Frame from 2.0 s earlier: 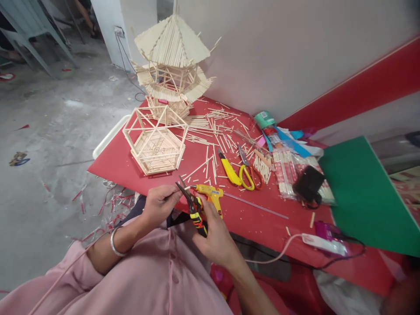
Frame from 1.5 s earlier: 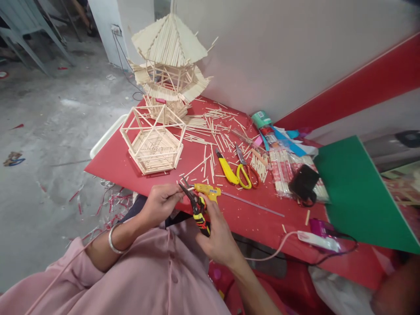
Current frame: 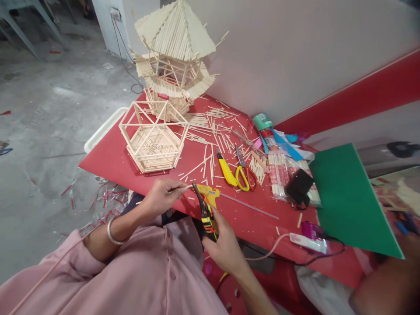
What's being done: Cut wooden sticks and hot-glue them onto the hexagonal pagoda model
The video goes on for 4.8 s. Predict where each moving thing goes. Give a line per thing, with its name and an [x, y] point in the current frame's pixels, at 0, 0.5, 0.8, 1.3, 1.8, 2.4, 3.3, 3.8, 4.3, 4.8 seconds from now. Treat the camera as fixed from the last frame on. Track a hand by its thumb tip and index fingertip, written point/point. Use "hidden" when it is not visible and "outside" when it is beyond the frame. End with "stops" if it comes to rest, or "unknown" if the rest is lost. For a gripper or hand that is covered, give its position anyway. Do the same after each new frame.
black and yellow cutting snips: [206, 215] [203, 222] [224, 197] [218, 200] [219, 165] [209, 162] stops
short wooden stick: [186, 187] [186, 187] [191, 182] [199, 174] [181, 177] [172, 173] [161, 170] stops
left hand: [187, 188]/[187, 195] [186, 187]/[189, 190] [194, 174]/[202, 172] [203, 178]/[203, 184] [186, 175]/[184, 188] [173, 171]/[177, 178] [165, 171]/[168, 172] [164, 166]/[167, 172] [165, 166]/[168, 172] [168, 163]/[168, 168]
right hand: [205, 234]/[202, 202] [203, 251]/[192, 230] [219, 220]/[215, 205] [219, 218]/[212, 198] [218, 181]/[227, 166] [174, 172]/[173, 175] [168, 165]/[169, 168] [170, 166]/[171, 169] [170, 166]/[169, 169] [170, 169]/[167, 167]

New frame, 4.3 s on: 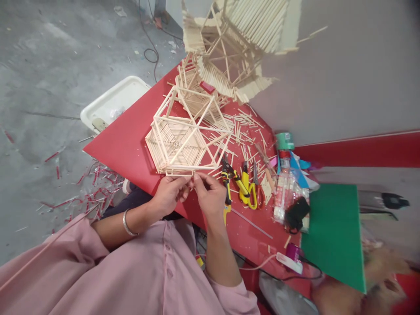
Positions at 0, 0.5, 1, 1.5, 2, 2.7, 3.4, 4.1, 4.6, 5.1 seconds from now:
black and yellow cutting snips: [228, 173] [228, 173] [228, 173] [228, 173] [228, 173] [228, 172] [242, 173] [253, 173] [297, 217] [303, 240]
short wooden stick: [184, 177] [187, 175] [193, 175] [190, 176] [202, 200] [204, 189] hidden hidden hidden hidden
left hand: [193, 176]/[191, 180] [197, 173]/[191, 175] [198, 173]/[190, 176] [195, 178]/[188, 180] [206, 203]/[199, 208] [211, 195]/[205, 195] [224, 190]/[221, 197] [221, 164]/[218, 167] [220, 162]/[216, 162] [227, 164]/[224, 165]
right hand: [195, 175]/[191, 176] [195, 178]/[189, 173] [199, 178]/[194, 174] [198, 177]/[193, 176] [204, 203]/[199, 199] [221, 185]/[239, 170] [238, 181]/[253, 173] [247, 186]/[256, 178] [311, 233]/[272, 200] [305, 274]/[290, 223]

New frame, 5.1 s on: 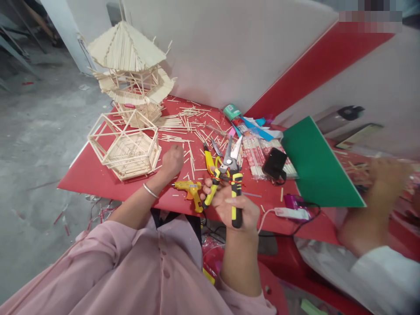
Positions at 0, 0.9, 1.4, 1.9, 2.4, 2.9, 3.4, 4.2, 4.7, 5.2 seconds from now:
black and yellow cutting snips: [227, 176] [167, 222] stops
left hand: [180, 152]/[182, 154] [149, 192]/[151, 194] [144, 191]/[149, 192] [145, 191]/[149, 191] [144, 192]/[147, 195] stops
right hand: [230, 199]/[213, 168] [166, 234]/[162, 225] stops

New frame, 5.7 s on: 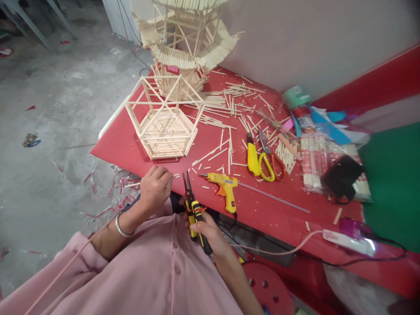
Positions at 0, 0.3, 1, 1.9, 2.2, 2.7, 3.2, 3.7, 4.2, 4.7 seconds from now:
black and yellow cutting snips: [194, 211] [196, 214] [197, 204] [203, 206] [204, 208] [203, 206] [206, 210] [208, 213] [219, 213] [213, 211]
thin wooden stick: [152, 180] [174, 179] [179, 179] [184, 181] [185, 181] [184, 179] [185, 175] [188, 176] [194, 163] [197, 167]
left hand: [172, 175]/[173, 179] [178, 175]/[178, 180] [184, 179]/[185, 184] [193, 181]/[192, 191] [194, 183]/[188, 196] [195, 184]/[187, 193] [191, 174]/[191, 182] [193, 175]/[194, 180] [193, 167]/[200, 165] [204, 166]/[198, 179]
right hand: [191, 225]/[187, 214] [192, 233]/[188, 201] [190, 224]/[199, 189] [197, 225]/[205, 188] [200, 226]/[204, 190] [200, 225]/[204, 189] [203, 229]/[200, 197] [202, 231]/[200, 199] [212, 232]/[207, 214] [209, 228]/[204, 198]

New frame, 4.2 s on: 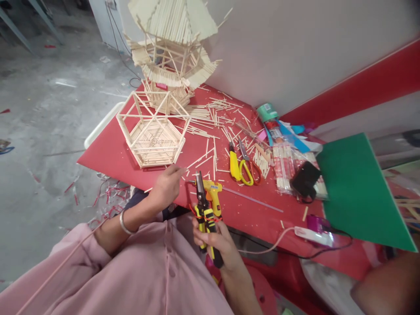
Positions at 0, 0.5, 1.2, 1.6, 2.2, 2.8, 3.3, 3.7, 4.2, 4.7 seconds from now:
black and yellow cutting snips: [205, 217] [201, 216] [204, 209] [214, 156] stops
thin wooden stick: [182, 171] [185, 175] [177, 176] [171, 170] [170, 167] [166, 168] [162, 165] [162, 165] [167, 171] [195, 178]
left hand: [181, 175]/[188, 172] [191, 174]/[186, 186] [183, 177]/[181, 180] [172, 169]/[169, 177] [169, 167]/[170, 172] [164, 170]/[167, 169] [166, 164]/[170, 166] [166, 162]/[169, 166] [165, 167]/[166, 176] [199, 174]/[194, 186]
right hand: [199, 236]/[194, 218] [197, 233]/[192, 204] [203, 222]/[202, 190] [211, 163]/[225, 150] [171, 169]/[169, 170] [168, 163]/[168, 167] [170, 161]/[171, 164] [171, 160]/[171, 164] [171, 170]/[171, 173] [197, 183]/[192, 182]

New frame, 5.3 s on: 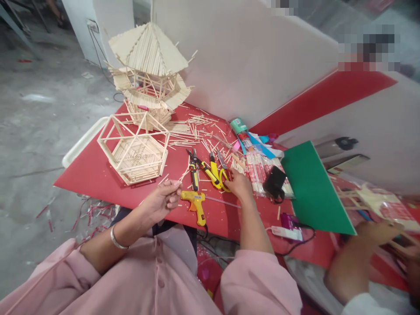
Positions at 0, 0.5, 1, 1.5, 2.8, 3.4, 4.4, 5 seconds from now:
yellow-handled scissors: [224, 173] [224, 173] [224, 174] [225, 173] [194, 206] [213, 193] [227, 181] [227, 181]
thin wooden stick: [182, 177] [180, 178] [180, 180] [183, 185] [170, 182] [179, 183] [163, 187] [149, 181]
left hand: [183, 183]/[176, 189] [178, 184]/[173, 187] [179, 185]/[176, 188] [187, 187]/[182, 189] [179, 185]/[175, 185] [181, 184]/[177, 186] [162, 186]/[164, 191] [145, 175]/[148, 184]
right hand: [226, 181]/[229, 169] [229, 178]/[232, 167] [180, 185]/[177, 183] [228, 174]/[229, 168] [189, 207]/[190, 185] [206, 190]/[210, 176] [166, 184]/[166, 188] [154, 176]/[156, 180]

